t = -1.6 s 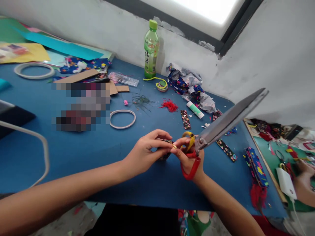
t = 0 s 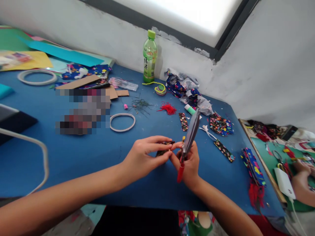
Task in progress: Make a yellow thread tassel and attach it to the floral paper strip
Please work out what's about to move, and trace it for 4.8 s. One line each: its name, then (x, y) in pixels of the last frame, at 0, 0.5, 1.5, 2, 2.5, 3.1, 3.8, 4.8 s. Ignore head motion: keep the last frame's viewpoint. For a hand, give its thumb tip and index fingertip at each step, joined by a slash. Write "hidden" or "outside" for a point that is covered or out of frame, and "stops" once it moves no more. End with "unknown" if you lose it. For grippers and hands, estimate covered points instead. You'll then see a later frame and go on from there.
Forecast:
scissors with red and yellow handles: (187, 146) (194, 139) (205, 140) (192, 150) (190, 153) (187, 154) (186, 154) (213, 142)
black floral paper strip: (165, 149) (162, 158) (165, 151) (163, 152) (162, 152) (162, 152) (165, 152) (166, 151)
yellow thread tassel: (171, 150) (170, 151) (167, 143) (164, 141) (164, 146) (164, 146) hidden (164, 147)
left hand: (170, 151)/(175, 149) (169, 152)/(174, 147) (167, 142)/(172, 144) (161, 139)/(168, 145) (161, 142)/(167, 147) (161, 143)/(167, 147) (162, 142)/(165, 152) (166, 144)/(171, 148)
right hand: (166, 153)/(180, 149) (173, 149)/(176, 148) (193, 153)/(204, 145) (189, 157)/(197, 144) (186, 159)/(194, 145) (183, 158)/(188, 149) (182, 158)/(189, 154) (201, 145)/(208, 143)

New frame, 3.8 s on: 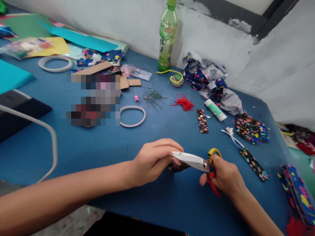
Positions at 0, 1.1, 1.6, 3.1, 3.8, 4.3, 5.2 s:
scissors with red and yellow handles: (205, 165) (244, 154) (202, 148) (205, 152) stops
black floral paper strip: (179, 167) (181, 166) (183, 163) (196, 201) (198, 194) (199, 197) (215, 229)
yellow thread tassel: hidden (179, 159) (179, 158) (184, 164) (188, 163) (188, 173) (177, 184)
left hand: (176, 152)/(179, 167) (181, 156)/(188, 161) (179, 155)/(190, 154) (160, 115)/(161, 131) (175, 144)/(184, 142) (187, 173)/(188, 177) (186, 200)/(178, 197)
right hand: (200, 171)/(208, 166) (226, 156)/(236, 154) (209, 161)/(212, 147) (195, 177)/(189, 174) (200, 175)/(194, 172) (199, 189)/(190, 179) (190, 193)/(187, 193)

